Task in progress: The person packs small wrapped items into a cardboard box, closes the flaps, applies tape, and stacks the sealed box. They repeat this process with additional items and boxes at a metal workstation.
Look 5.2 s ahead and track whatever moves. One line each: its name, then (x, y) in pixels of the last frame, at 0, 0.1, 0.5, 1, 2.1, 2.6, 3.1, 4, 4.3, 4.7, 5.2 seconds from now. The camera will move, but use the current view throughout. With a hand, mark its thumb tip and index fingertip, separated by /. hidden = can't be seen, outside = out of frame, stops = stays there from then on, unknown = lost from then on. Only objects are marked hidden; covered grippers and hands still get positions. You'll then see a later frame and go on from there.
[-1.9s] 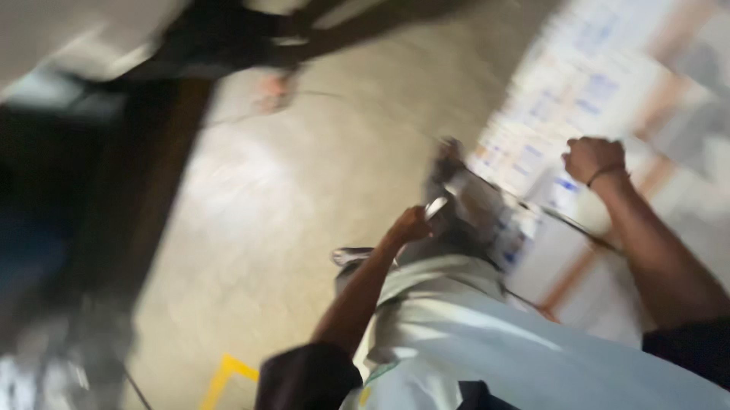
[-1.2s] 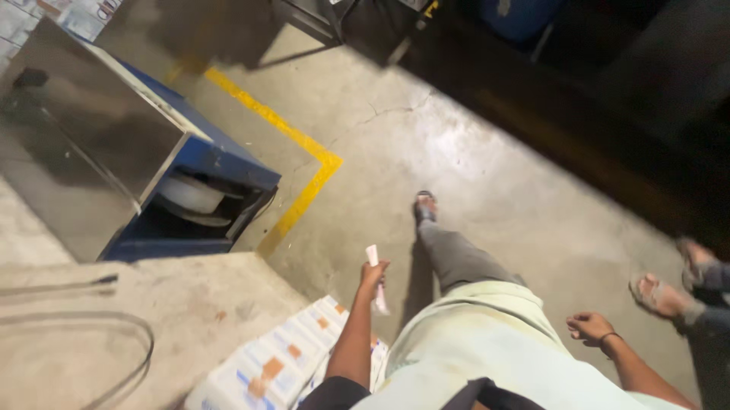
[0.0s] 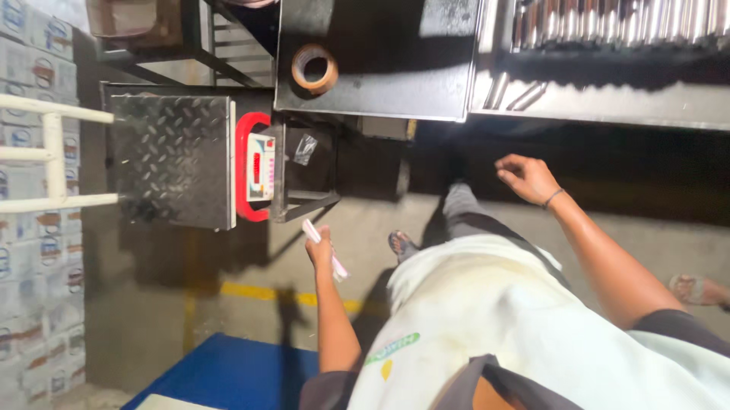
bundle of small plastic bags: (324, 248) (334, 235) (375, 254) (321, 207) (315, 59) (345, 9) outside (402, 44) (394, 45) (382, 45) (377, 41)
open cardboard box with dividers: hidden hidden outside outside outside outside (431, 7) (453, 67) (445, 65) (428, 64) (421, 64)
bare steel cylinder: hidden hidden hidden hidden hidden hidden hidden hidden hidden (626, 36) outside
bare steel cylinder: (527, 96) (527, 96) (527, 96) (527, 96) (527, 96) (527, 96) (527, 96) (527, 96) (527, 96) (527, 96) (542, 92)
left hand: (330, 222)/(330, 226) (341, 213)/(339, 221) (386, 239)/(385, 243) (325, 179)/(327, 183) (339, 51)/(333, 40) outside outside (404, 53)/(405, 33) (397, 55)/(397, 35) (389, 48)/(383, 33) (388, 40)/(380, 34)
right hand: (500, 174)/(498, 167) (502, 146)/(497, 141) outside outside (461, 25)/(457, 13) (470, 41)/(447, 35) (448, 61)/(460, 35) (530, 48)/(543, 39) outside (565, 101)/(586, 105) (490, 104)/(507, 95)

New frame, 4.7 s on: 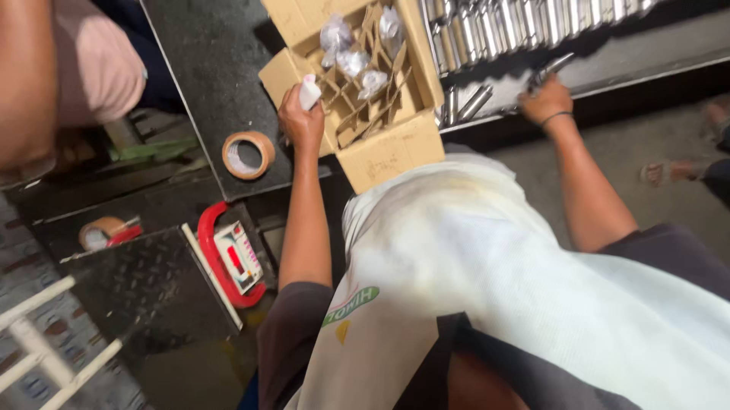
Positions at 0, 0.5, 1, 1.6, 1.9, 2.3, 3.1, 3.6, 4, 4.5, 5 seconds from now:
bundle of small plastic bags: (308, 96) (302, 93) (314, 82) (326, 71) (324, 69) (323, 64) (327, 67) (327, 60) (323, 56) (323, 74) (336, 83)
open cardboard box with dividers: (359, 77) (354, 79) (366, 73) (371, 66) (372, 66) (368, 70) (372, 69) (373, 69) (373, 67) (376, 72) (382, 75)
steel cylinder in plastic wrap: (390, 28) (390, 28) (390, 28) (390, 28) (390, 28) (390, 28) hidden hidden hidden (447, 25) (404, 75)
bare steel cylinder: (552, 69) (648, 44) (648, 44) hidden hidden hidden hidden hidden hidden hidden hidden
bare steel cylinder: (474, 102) (483, 97) (617, 51) hidden hidden hidden hidden hidden hidden hidden hidden
left hand: (316, 96)/(304, 84) (313, 88)/(302, 85) (320, 86)/(310, 74) (318, 80)/(321, 59) (319, 75)/(320, 53) (319, 75)/(318, 51) (323, 79)/(322, 59) (328, 73)/(323, 52) (324, 62)/(318, 36) (335, 78)/(320, 61) (333, 87)/(330, 70)
right hand: (507, 89)/(527, 82) (435, 108)/(449, 93) (489, 105)/(488, 84) (419, 37)/(412, 19) outside outside (403, 13)/outside (409, 26)/(403, 14) (402, 40)/(401, 22) (471, 20)/(469, 7) (408, 92)/(410, 73)

